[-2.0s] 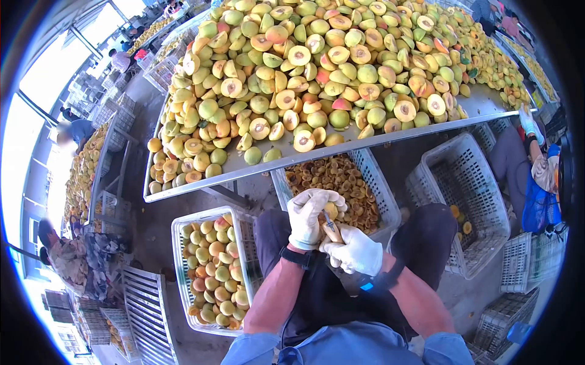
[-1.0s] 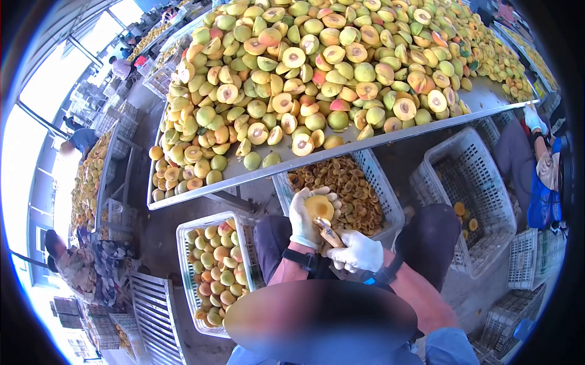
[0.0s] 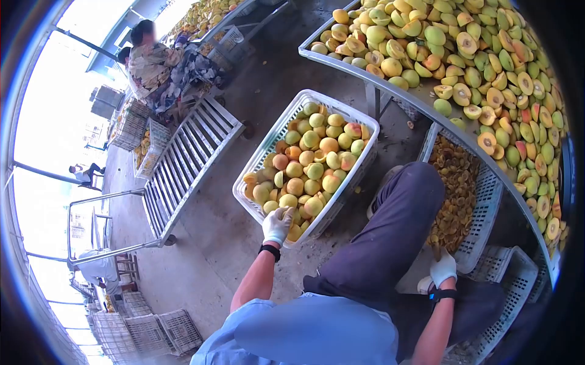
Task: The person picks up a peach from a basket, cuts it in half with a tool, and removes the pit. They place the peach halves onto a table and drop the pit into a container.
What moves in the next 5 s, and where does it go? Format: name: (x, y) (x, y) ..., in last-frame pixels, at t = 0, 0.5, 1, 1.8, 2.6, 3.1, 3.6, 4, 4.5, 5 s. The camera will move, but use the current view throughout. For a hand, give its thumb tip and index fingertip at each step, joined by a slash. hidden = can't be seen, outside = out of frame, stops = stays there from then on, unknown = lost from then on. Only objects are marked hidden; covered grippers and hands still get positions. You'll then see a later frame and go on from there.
wooden-handled pitting knife: (437, 252) (436, 253) (438, 254) (440, 256) (440, 255) (440, 260) (442, 256) (479, 261) (486, 244) (488, 243)
yellow-green peach half: (375, 71) (375, 71) (375, 71) (375, 71) (375, 71) (406, 91) (449, 128) (490, 176) (480, 217) (474, 233)
left hand: (292, 209)/(286, 211) (278, 175)/(270, 179) (282, 176)/(268, 171) (280, 184)/(272, 182) (297, 145)/(292, 151) (389, 42)/(376, 42) (388, 52)/(388, 54) (500, 154)/(511, 170) (491, 204)/(503, 211) (494, 214)/(490, 233)
right hand: (436, 257)/(438, 253) (435, 262)/(437, 254) (442, 246)/(443, 233) (436, 262)/(442, 252) (438, 260)/(445, 251) (435, 265)/(438, 263) (436, 261)/(437, 255) (471, 272)/(478, 265) (477, 255)/(485, 251) (478, 247)/(485, 240)

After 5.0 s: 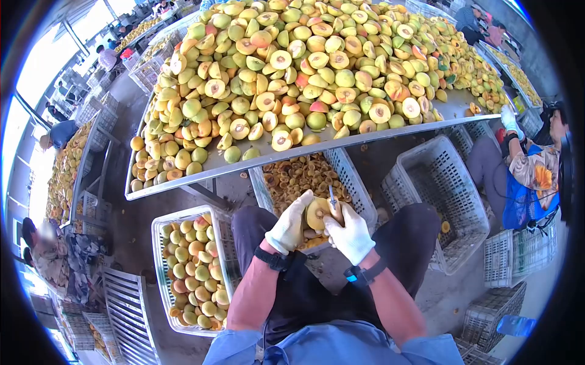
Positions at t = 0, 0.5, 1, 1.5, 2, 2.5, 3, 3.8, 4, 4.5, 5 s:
wooden-handled pitting knife: (335, 207) (312, 217) (325, 209) (321, 215) (318, 221) (314, 220) (331, 230) (323, 223) (324, 224) (324, 226) (337, 231)
yellow-green peach half: (317, 214) (295, 195) (303, 199) (307, 206) (307, 211) (304, 210) (318, 218) (317, 206) (321, 206) (325, 209) (335, 217)
left hand: (308, 192)/(326, 202) (280, 183)/(304, 185) (288, 180)/(316, 188) (299, 187)/(323, 196) (298, 191)/(322, 201) (292, 193)/(316, 196) (319, 193)/(335, 211) (312, 189)/(324, 195) (315, 192)/(326, 196) (324, 194)/(332, 200) (339, 197)/(348, 211)
right hand: (328, 219)/(332, 207) (311, 229)/(319, 225) (328, 220)/(335, 216) (325, 225)/(331, 220) (322, 234)/(328, 225) (318, 233)/(324, 226) (330, 240)/(331, 236) (321, 236)/(322, 232) (320, 240)/(320, 238) (321, 239)/(322, 236) (335, 249)/(331, 252)

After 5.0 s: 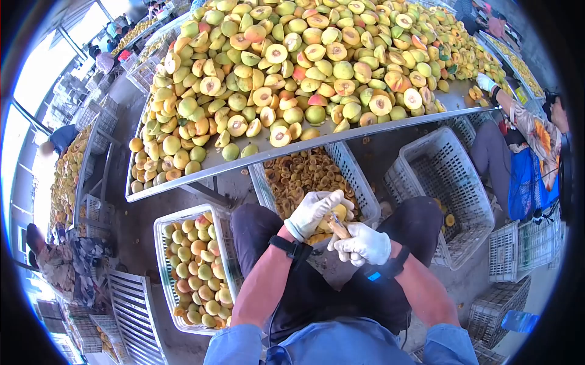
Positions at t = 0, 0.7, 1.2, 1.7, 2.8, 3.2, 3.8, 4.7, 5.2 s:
wooden-handled pitting knife: (338, 228) (325, 228) (339, 197) (335, 224) (345, 226) hidden hidden (335, 238) (333, 239)
yellow-green peach half: (336, 214) (326, 212) (302, 201) (185, 277) hidden hidden hidden hidden hidden
orange-yellow peach half: (280, 136) (280, 136) (280, 136) (280, 136) (280, 136) hidden hidden (325, 228) (329, 242)
left hand: (340, 193)/(350, 208) (327, 191)/(333, 200) (291, 188)/(301, 185) (173, 270)/(181, 266) (189, 254)/(186, 252) (254, 141)/(250, 137) (270, 125)/(267, 125) (315, 210)/(332, 208) (325, 222)/(338, 208)
right hand: (337, 248)/(333, 250) (324, 245)/(323, 247) (340, 206)/(345, 201) (334, 229)/(335, 223) (344, 239)/(349, 237) (341, 255)/(339, 255) (338, 254)/(335, 251) (336, 249)/(343, 246) (333, 254)/(338, 249)

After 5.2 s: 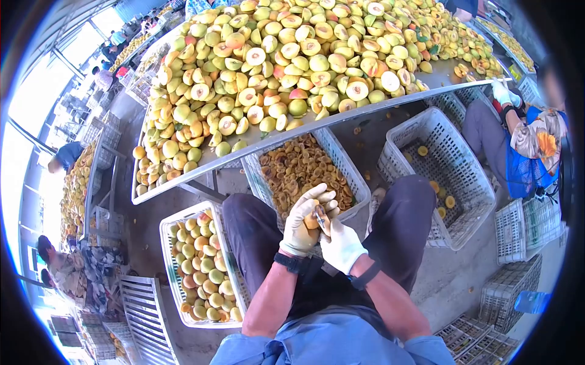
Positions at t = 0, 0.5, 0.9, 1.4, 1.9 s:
wooden-handled pitting knife: (323, 221) (318, 232) (319, 230) (318, 231) (325, 231)
left hand: (309, 201)/(323, 189) (304, 210)/(326, 200) (302, 189)/(319, 199) (307, 194)/(318, 204) (311, 194)/(324, 205)
right hand: (324, 235)/(329, 230) (318, 246)/(321, 244) (319, 238)/(319, 231) (318, 247)/(319, 246) (325, 248)/(324, 249)

